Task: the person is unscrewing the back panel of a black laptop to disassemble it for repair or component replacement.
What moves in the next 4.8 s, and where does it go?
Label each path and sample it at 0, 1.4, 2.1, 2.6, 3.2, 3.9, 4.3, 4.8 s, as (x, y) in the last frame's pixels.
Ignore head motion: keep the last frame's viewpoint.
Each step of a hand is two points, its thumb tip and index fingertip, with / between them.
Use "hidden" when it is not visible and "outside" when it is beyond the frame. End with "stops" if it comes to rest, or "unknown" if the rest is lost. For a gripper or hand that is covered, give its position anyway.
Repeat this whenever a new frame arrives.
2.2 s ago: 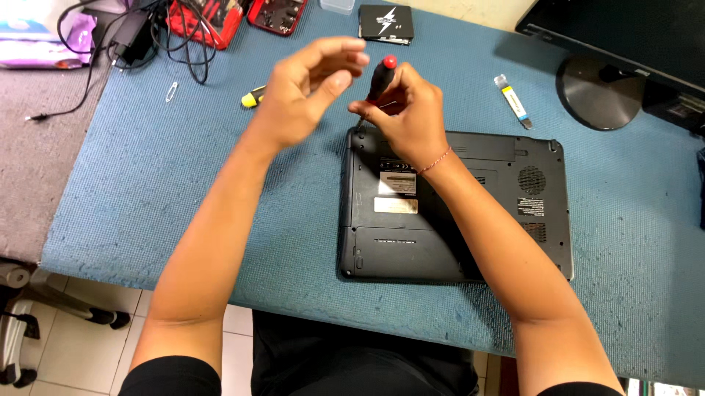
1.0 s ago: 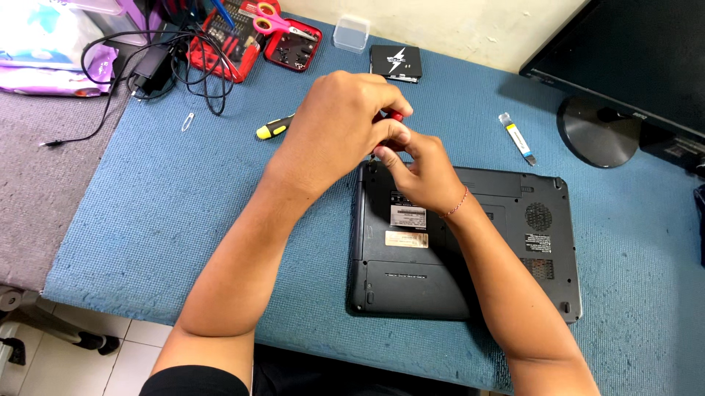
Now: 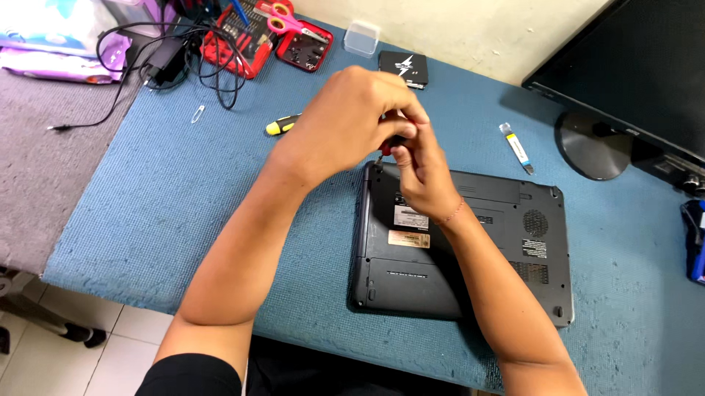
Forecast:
red and black screwdriver: (391, 142) (406, 130) (399, 123) (404, 126) (406, 124) (408, 124) (484, 106) (498, 107)
left hand: (407, 127)/(418, 127) (421, 125)/(405, 98) (428, 126)/(413, 94) (425, 123)/(395, 114) (425, 121)/(406, 111) (436, 131)/(398, 113) (378, 133)/(385, 125) (398, 120)/(387, 126)
right hand: (394, 147)/(397, 113) (390, 151)/(409, 119) (388, 149)/(397, 134) (385, 148)/(398, 144) (386, 153)/(399, 145) (391, 152)/(397, 141) (474, 110)/(485, 85) (498, 111)/(513, 88)

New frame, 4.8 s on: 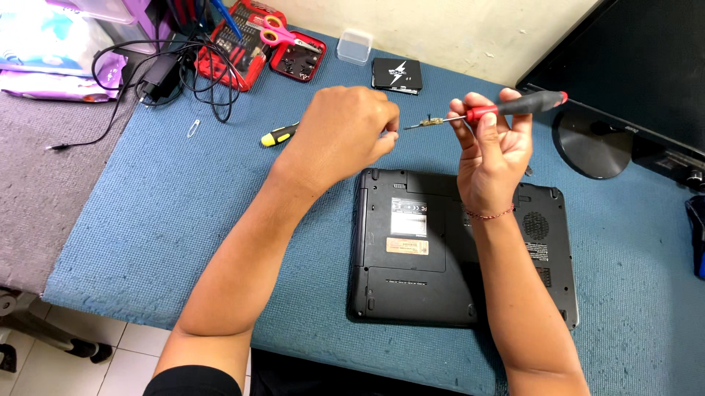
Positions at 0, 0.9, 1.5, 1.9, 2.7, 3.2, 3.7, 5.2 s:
red and black screwdriver: (490, 112) (623, 129) (616, 209) (580, 219) (639, 193) (625, 192) (598, 189) (611, 201)
black laptop: (463, 249) (463, 249) (473, 255) (445, 254) (412, 249) (419, 251) (478, 261) (478, 261)
left hand: (389, 129)/(379, 136) (426, 210)/(416, 167) (416, 197)/(411, 158) (389, 168)/(395, 148) (366, 152)/(370, 145) (371, 154)/(376, 147) (482, 194)/(484, 192) (635, 187)/(691, 194)
right hand: (490, 116)/(504, 93) (638, 130)/(647, 138) (635, 210)/(618, 206) (598, 221)/(567, 211) (631, 193)/(639, 180) (610, 192)/(625, 182) (574, 191)/(598, 196) (594, 202)/(604, 191)

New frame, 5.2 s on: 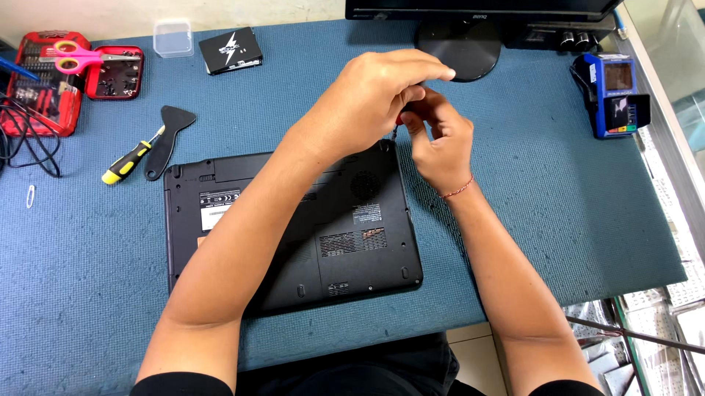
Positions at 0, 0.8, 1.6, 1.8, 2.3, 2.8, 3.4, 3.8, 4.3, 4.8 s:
red and black screwdriver: (408, 110) (418, 107) (424, 92) (416, 103) (424, 102) (418, 96) (415, 96) (417, 100) (484, 79) (490, 88)
left hand: (410, 88)/(450, 74) (406, 92)/(442, 85) (419, 88)/(439, 69) (434, 100)/(417, 89) (417, 92)/(439, 88) (422, 97)/(449, 71) (402, 104)/(453, 54) (445, 103)/(419, 91) (391, 111)/(395, 95) (406, 99)/(407, 95)
right hand: (408, 116)/(408, 101) (410, 116)/(425, 93) (414, 114)/(416, 93) (401, 121)/(406, 118) (414, 116)/(415, 106) (409, 118)/(419, 96) (406, 120)/(417, 94) (405, 121)/(412, 119) (490, 80)/(517, 51) (506, 79)/(510, 74)

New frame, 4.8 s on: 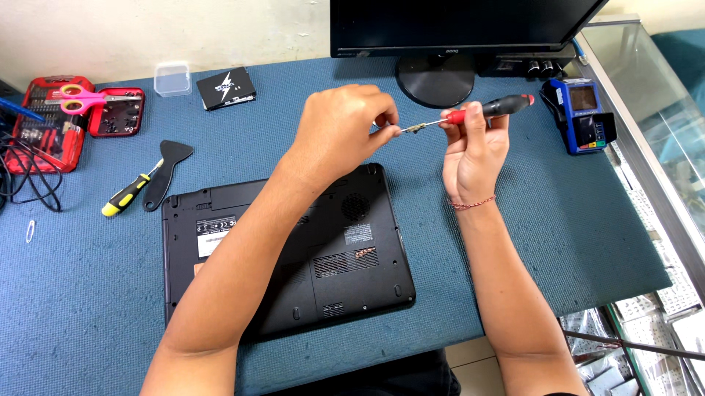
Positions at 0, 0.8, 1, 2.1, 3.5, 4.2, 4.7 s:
red and black screwdriver: (465, 116) (457, 118) (458, 119) (447, 120) (406, 110) (414, 127) (420, 123)
black laptop: (287, 254) (287, 254) (287, 254) (287, 254) (306, 208) (307, 196) (315, 196)
left hand: (387, 128)/(388, 126) (397, 127)/(402, 129) (393, 130)/(414, 130) (414, 226)/(409, 195) (270, 298)/(230, 248) (189, 199)/(182, 187) (156, 200)/(168, 195)
right hand: (478, 107)/(482, 103) (466, 111)/(466, 110) (466, 111)/(468, 109) (460, 112)/(454, 98) (418, 105)/(403, 108) (427, 125)/(414, 128) (432, 127)/(426, 127)

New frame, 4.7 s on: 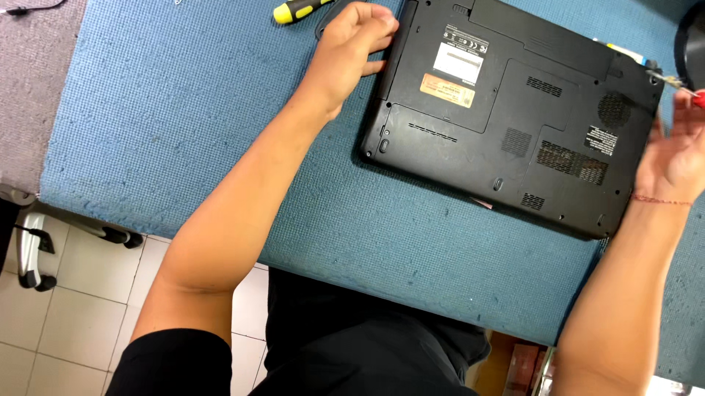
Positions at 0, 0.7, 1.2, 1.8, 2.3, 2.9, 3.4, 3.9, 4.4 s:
red and black screwdriver: (694, 97) (434, 43) (415, 70) (408, 70) (419, 79) (421, 73) (422, 68) (423, 54) (402, 84)
black laptop: (510, 117) (496, 101) (498, 100) (499, 107) (514, 118) stops
left hand: (386, 19)/(391, 22) (386, 21)/(388, 18) (388, 24)/(389, 19) (390, 24)/(391, 19) (433, 63)/(464, 63) (461, 69)/(450, 57) (422, 68)/(453, 60) (452, 70)/(400, 36) (413, 37)/(408, 57)
right hand: outside/(697, 105) (428, 36)/(429, 28) (386, 75)/(419, 64) (365, 89)/(412, 85) (383, 92)/(392, 80) (392, 95)/(425, 98) (405, 89)/(417, 99) (386, 91)/(412, 63) (398, 92)/(409, 60)

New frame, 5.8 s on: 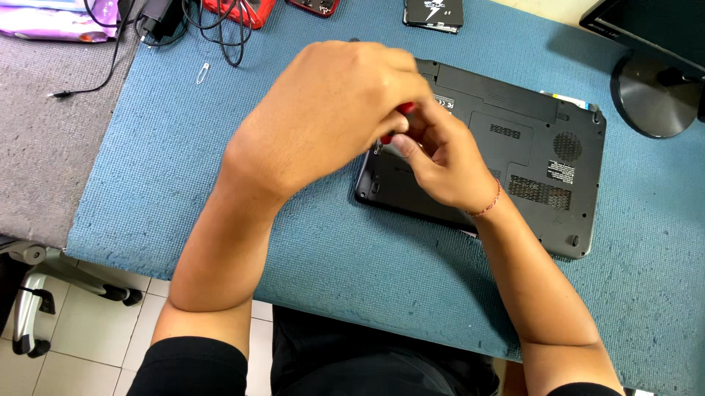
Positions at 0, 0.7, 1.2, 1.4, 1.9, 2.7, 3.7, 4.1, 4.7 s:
red and black screwdriver: (395, 124) (398, 112) (401, 106) (410, 117) (574, 57) (544, 70) (373, 176) (384, 195) (380, 187)
left hand: (403, 128)/(426, 109) (403, 125)/(424, 88) (448, 115)/(382, 99) (452, 89)/(365, 75) (431, 119)/(435, 91) (411, 106)/(421, 51) (370, 135)/(373, 118) (393, 191)/(415, 199) (451, 194)/(362, 186)
right hand: (395, 136)/(403, 125) (391, 139)/(397, 100) (388, 143)/(400, 107) (399, 135)/(410, 97) (591, 65)/(641, 21) (554, 67)/(580, 36) (353, 196)/(383, 174) (372, 187)/(381, 190) (359, 202)/(376, 189)

